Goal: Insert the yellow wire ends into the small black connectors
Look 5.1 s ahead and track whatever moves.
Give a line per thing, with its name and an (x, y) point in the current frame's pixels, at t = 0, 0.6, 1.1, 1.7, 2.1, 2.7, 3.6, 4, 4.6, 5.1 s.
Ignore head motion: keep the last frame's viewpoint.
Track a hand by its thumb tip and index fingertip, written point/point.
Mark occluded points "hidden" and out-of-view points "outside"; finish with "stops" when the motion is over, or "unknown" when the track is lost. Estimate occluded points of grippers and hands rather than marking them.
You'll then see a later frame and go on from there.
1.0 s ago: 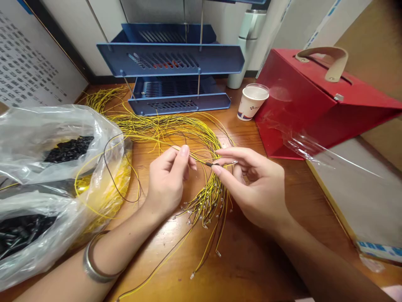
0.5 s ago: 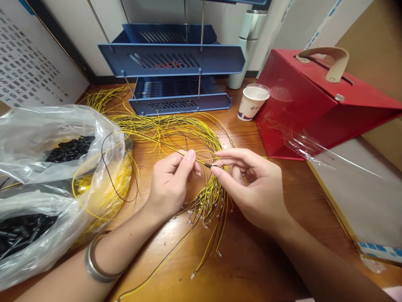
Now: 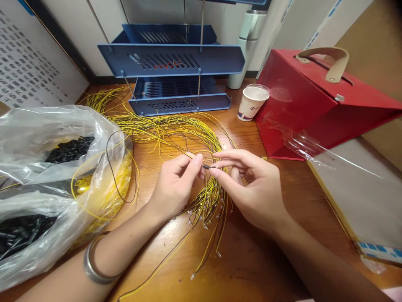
small black connector: (207, 167) (210, 166) (210, 166) (211, 160) (212, 160) (207, 166) (214, 158) (212, 157) (214, 164) (211, 165)
yellow and black wire pair: (133, 134) (134, 135) (133, 135) (134, 137) (134, 137) (140, 141) stops
left hand: (202, 157)/(202, 180) (201, 157)/(200, 181) (199, 155)/(207, 174) (206, 160)/(207, 161) (206, 161)/(208, 163) (205, 160)/(204, 166) (211, 165)/(212, 159) (208, 163)/(210, 158) (207, 159)/(214, 161) (202, 156)/(205, 169)
right hand: (214, 171)/(214, 157) (209, 173)/(210, 169) (210, 173)/(210, 171) (214, 168)/(217, 164) (220, 166)/(216, 164) (216, 171)/(213, 170) (221, 164)/(219, 164) (220, 165)/(219, 161) (218, 169)/(214, 163) (213, 171)/(214, 167)

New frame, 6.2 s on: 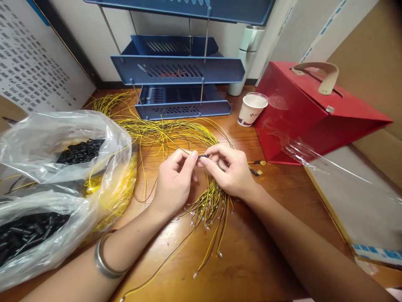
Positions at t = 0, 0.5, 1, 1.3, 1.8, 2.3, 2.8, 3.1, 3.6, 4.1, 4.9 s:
left hand: (199, 154)/(200, 165) (201, 156)/(201, 169) (203, 157)/(203, 165) (202, 156)/(202, 166) (203, 157)/(205, 164) (203, 157)/(202, 161) (202, 157)/(201, 164) (199, 155)/(198, 163) (199, 154)/(198, 161) (205, 157)/(201, 155) (206, 157)/(200, 156)

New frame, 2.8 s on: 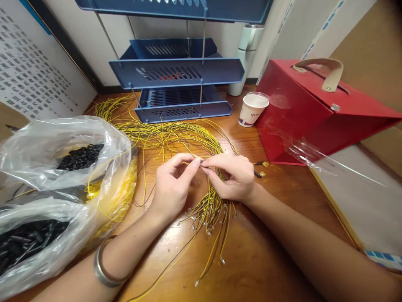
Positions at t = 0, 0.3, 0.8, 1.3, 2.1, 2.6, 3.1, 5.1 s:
small black connector: (202, 164) (200, 161) (201, 161) (205, 160) (204, 161) (203, 161) (203, 161) (256, 173)
yellow and black wire pair: (143, 148) (143, 147) (145, 147) (146, 148) (145, 147) (145, 148) (145, 147) (173, 149)
left hand: (202, 160)/(201, 166) (199, 157)/(198, 166) (199, 157)/(199, 164) (205, 160)/(201, 158) (206, 159)/(200, 158) (203, 157)/(199, 159) (193, 154)/(195, 156) (106, 68)/(103, 73)
right hand: (206, 170)/(202, 168) (205, 168)/(203, 167) (205, 167)/(202, 162) (208, 164)/(206, 158) (205, 165)/(202, 158) (205, 165)/(203, 160) (207, 166)/(205, 161) (259, 180)/(258, 173)

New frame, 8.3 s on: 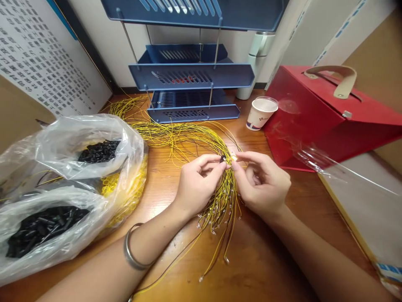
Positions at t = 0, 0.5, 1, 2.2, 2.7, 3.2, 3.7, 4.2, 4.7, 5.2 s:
small yellow plastic cap: (233, 158) (229, 162) (229, 163) (227, 162) (226, 162) (230, 159) (227, 165) (223, 163) (226, 166) (226, 166)
left hand: (227, 166)/(226, 162) (227, 167)/(225, 169) (229, 170)/(227, 170) (227, 167)/(229, 166) (228, 168)/(226, 171) (224, 165)/(224, 158) (226, 165)/(226, 160) (229, 167)/(228, 159) (232, 169)/(232, 161) (234, 171)/(234, 164)
right hand: (234, 167)/(235, 156) (231, 169)/(231, 164) (231, 170)/(231, 165) (228, 165)/(227, 160) (226, 166)/(224, 159) (227, 166)/(226, 161) (225, 170)/(221, 164) (226, 171)/(221, 171) (228, 171)/(224, 174) (229, 173)/(225, 178)

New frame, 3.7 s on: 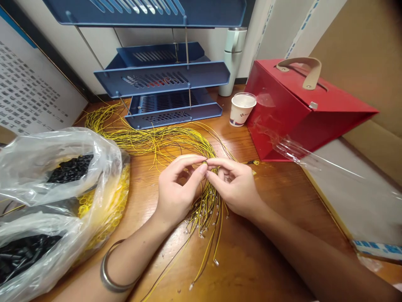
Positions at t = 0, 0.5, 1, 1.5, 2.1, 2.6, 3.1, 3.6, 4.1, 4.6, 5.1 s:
small yellow plastic cap: (208, 167) (205, 165) (207, 168) (207, 169) (206, 171) (206, 172) (209, 168) (210, 166) (208, 168) (212, 165) (216, 163)
left hand: (205, 168)/(206, 162) (209, 169)/(210, 161) (213, 171)/(213, 163) (214, 174)/(214, 166) (216, 175)/(219, 167) (214, 176)/(219, 169) (219, 178)/(217, 165) (208, 169)/(214, 163) (213, 172)/(218, 166) stops
right hand: (207, 172)/(203, 167) (208, 173)/(204, 174) (210, 173)/(206, 177) (211, 175)/(207, 181) (211, 176)/(205, 182) (210, 177)/(205, 181) (210, 175)/(208, 177) (209, 173)/(208, 177) (210, 176)/(207, 181) (209, 177)/(208, 186) (210, 175)/(209, 185)

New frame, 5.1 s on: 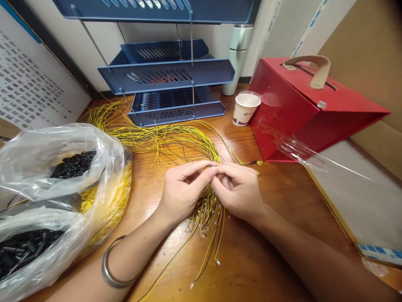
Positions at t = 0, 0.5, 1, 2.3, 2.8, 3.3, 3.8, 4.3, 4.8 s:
small black connector: hidden (221, 156) (219, 161) hidden hidden hidden (208, 165) (211, 166) (207, 162)
small yellow plastic cap: (219, 161) (224, 159) (222, 165) (210, 171) (209, 173) (209, 173) (211, 168) (215, 168) (210, 165)
left hand: (218, 170)/(219, 167) (211, 165)/(214, 156) (215, 171)/(217, 168) (205, 165)/(204, 180) (205, 165)/(203, 182) (204, 166)/(204, 182) (205, 168)/(206, 182) (210, 170)/(213, 178) (205, 165)/(211, 174)
right hand: (213, 174)/(212, 184) (216, 162)/(217, 172) (218, 169)/(213, 159) (208, 175)/(203, 164) (207, 177)/(201, 167) (206, 176)/(203, 170) (211, 171)/(203, 164) (213, 171)/(207, 166) (215, 169)/(205, 162)

